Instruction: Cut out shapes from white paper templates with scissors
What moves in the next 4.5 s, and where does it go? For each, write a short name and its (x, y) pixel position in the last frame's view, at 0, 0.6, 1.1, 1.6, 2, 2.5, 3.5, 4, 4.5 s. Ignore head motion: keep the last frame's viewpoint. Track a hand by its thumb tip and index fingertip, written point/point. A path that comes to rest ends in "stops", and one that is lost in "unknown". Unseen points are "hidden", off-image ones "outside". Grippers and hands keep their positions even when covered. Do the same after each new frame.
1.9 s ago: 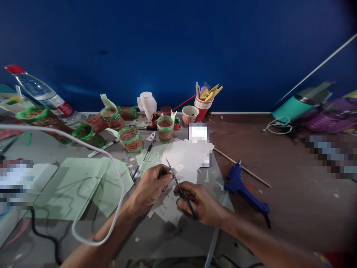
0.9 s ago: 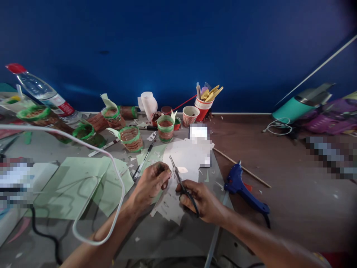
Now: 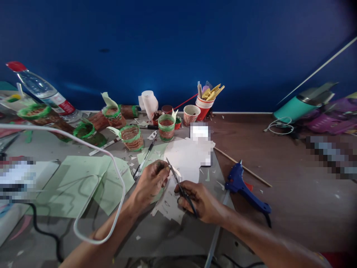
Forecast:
left hand: (170, 168)/(167, 175) (170, 173)/(168, 180) (170, 172)/(169, 178) (170, 173)/(168, 177) (168, 171)/(167, 176) (168, 174)/(164, 182) (170, 174)/(169, 180) (171, 174)/(168, 180) (171, 173)/(169, 178)

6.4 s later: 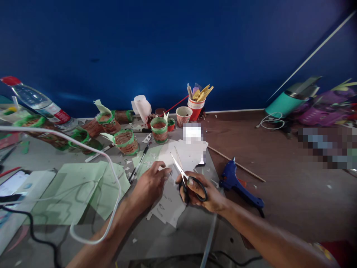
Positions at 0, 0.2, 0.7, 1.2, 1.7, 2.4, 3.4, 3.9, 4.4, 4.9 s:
black-handled scissors: (184, 177) (185, 178) (183, 180) (181, 183) stops
small white paper cutout: (170, 170) (169, 174) (162, 169) (165, 172) (168, 173) (161, 174) (159, 167) (163, 166) (168, 172) (170, 177)
left hand: (164, 176)/(171, 171) (165, 177)/(170, 176) (164, 167)/(159, 167) (167, 170)/(164, 177) (169, 173)/(168, 173) (162, 168)/(160, 165) (160, 168)/(156, 167) (163, 168)/(158, 169) (168, 172)/(164, 171) (171, 176)/(170, 179)
right hand: (188, 181)/(178, 183) (188, 181)/(177, 183) (184, 189)/(177, 187) (179, 193)/(176, 190) (175, 196)/(176, 193) (179, 189)/(176, 188) (181, 188)/(177, 188) (180, 191)/(176, 189) (175, 197)/(175, 192) (178, 193)/(175, 190)

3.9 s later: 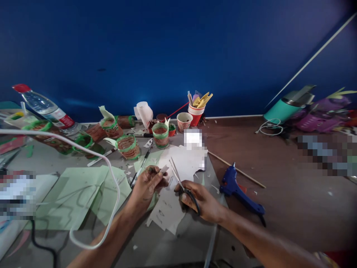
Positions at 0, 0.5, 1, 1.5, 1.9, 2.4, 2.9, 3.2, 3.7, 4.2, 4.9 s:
black-handled scissors: (182, 186) (180, 189) (182, 187) (178, 192) (177, 193) (177, 193) (177, 194) (177, 194) (176, 194) (178, 192) (176, 193)
small white paper cutout: (164, 170) (169, 177) (171, 181) (170, 180) (171, 181) (171, 181) (170, 181) (170, 180) (167, 179) (171, 180) (166, 176)
left hand: (164, 172)/(159, 174) (169, 177)/(165, 176) (172, 181)/(171, 184) (170, 177)/(166, 187) (173, 177)/(168, 189) (173, 178)/(168, 189) (171, 178)/(167, 189) (170, 178)/(167, 188) (166, 175)/(163, 183) (172, 178)/(169, 186) (166, 175)/(163, 182)
right hand: (181, 196)/(177, 194) (176, 202)/(176, 197) (179, 198)/(176, 195) (176, 205)/(174, 200) (174, 205)/(172, 204) (174, 207)/(175, 206) (174, 208)/(176, 205) (173, 207)/(175, 205) (174, 207)/(175, 206) (174, 205)/(177, 201) (171, 208)/(174, 205)

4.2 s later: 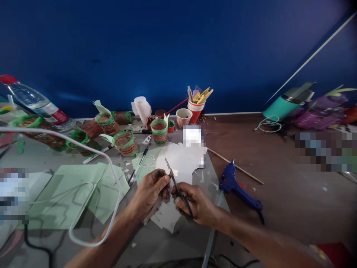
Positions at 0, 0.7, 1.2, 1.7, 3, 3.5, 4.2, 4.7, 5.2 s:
black-handled scissors: (177, 189) (175, 191) (175, 191) (176, 191) (175, 192) (175, 198) (175, 191) stops
small white paper cutout: (170, 177) (165, 173) (165, 174) (167, 174) (164, 173) (163, 180) (166, 175) stops
left hand: (171, 176)/(168, 184) (165, 172)/(162, 180) (165, 173)/(161, 182) (168, 173)/(165, 179) (165, 175)/(161, 183) (164, 182)/(158, 186) (167, 176)/(164, 181) (165, 181)/(161, 185) (167, 180)/(164, 184)
right hand: (174, 202)/(176, 199) (170, 206)/(173, 202) (172, 205)/(174, 204) (171, 204)/(173, 200) (171, 206)/(173, 204) (172, 210)/(176, 208) (172, 204)/(174, 202) (172, 207)/(174, 205) (170, 205)/(173, 204)

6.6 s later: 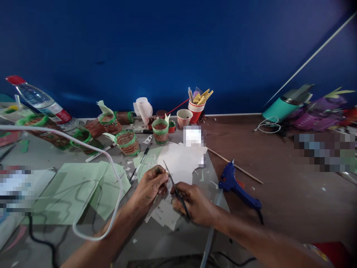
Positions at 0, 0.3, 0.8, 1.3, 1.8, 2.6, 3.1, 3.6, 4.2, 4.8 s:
black-handled scissors: (176, 190) (175, 190) (181, 182) (184, 180) (181, 181) stops
left hand: (170, 174)/(164, 180) (170, 174)/(163, 180) (170, 177)/(166, 181) (168, 231)/(172, 239) (109, 181)/(111, 180) (111, 176)/(110, 179) (114, 176)/(117, 177) (112, 176)/(116, 178) (112, 175)/(112, 176) (142, 169)/(148, 165)
right hand: (172, 201)/(174, 199) (172, 202)/(174, 201) (180, 191)/(178, 191) (184, 185)/(179, 187) (180, 186)/(176, 188) (179, 188)/(178, 189) stops

